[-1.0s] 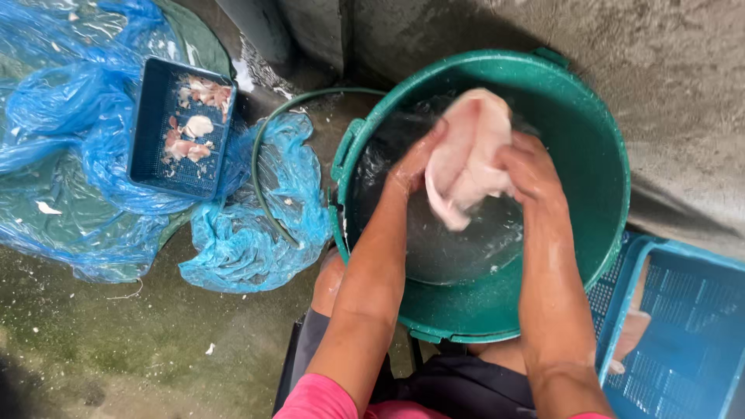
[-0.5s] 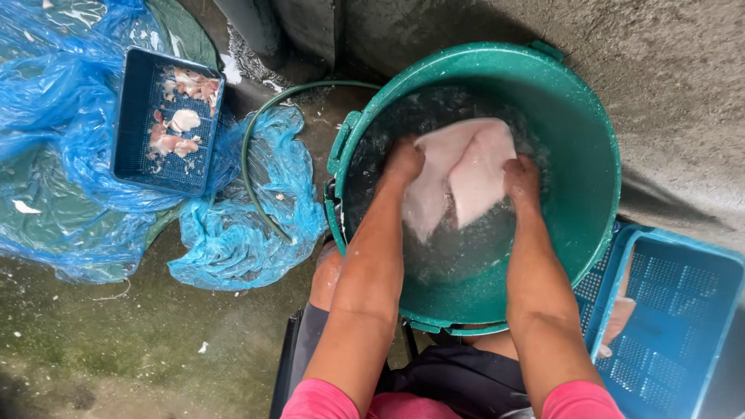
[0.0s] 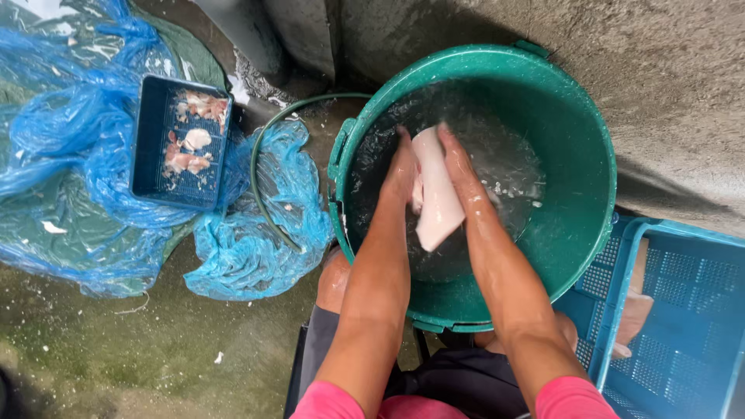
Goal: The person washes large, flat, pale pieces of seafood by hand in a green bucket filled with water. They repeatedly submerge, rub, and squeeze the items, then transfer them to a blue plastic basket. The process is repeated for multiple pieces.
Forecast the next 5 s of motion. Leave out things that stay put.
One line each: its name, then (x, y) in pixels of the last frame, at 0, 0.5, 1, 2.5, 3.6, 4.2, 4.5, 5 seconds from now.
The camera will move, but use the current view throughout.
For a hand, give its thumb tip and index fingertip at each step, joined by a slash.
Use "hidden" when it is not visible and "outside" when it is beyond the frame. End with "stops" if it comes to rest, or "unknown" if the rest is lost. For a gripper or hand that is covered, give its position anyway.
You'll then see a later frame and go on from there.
large pale pink seafood slab: (435, 189) (449, 197) (453, 183) (435, 160) (461, 180) (460, 203) (445, 173) (448, 190)
left hand: (402, 131)/(427, 146) (410, 146)/(430, 154) (437, 153)/(459, 174) (388, 128)/(385, 117) (448, 172)/(441, 172) (438, 173)/(435, 168) (447, 126)/(442, 125) (451, 180)/(430, 163)
right hand: (423, 143)/(431, 133) (438, 182)/(431, 165) (485, 144)/(495, 140) (456, 142)/(467, 129) (471, 141)/(483, 133) (459, 162)/(456, 175) (450, 137)/(460, 149) (452, 168)/(457, 172)

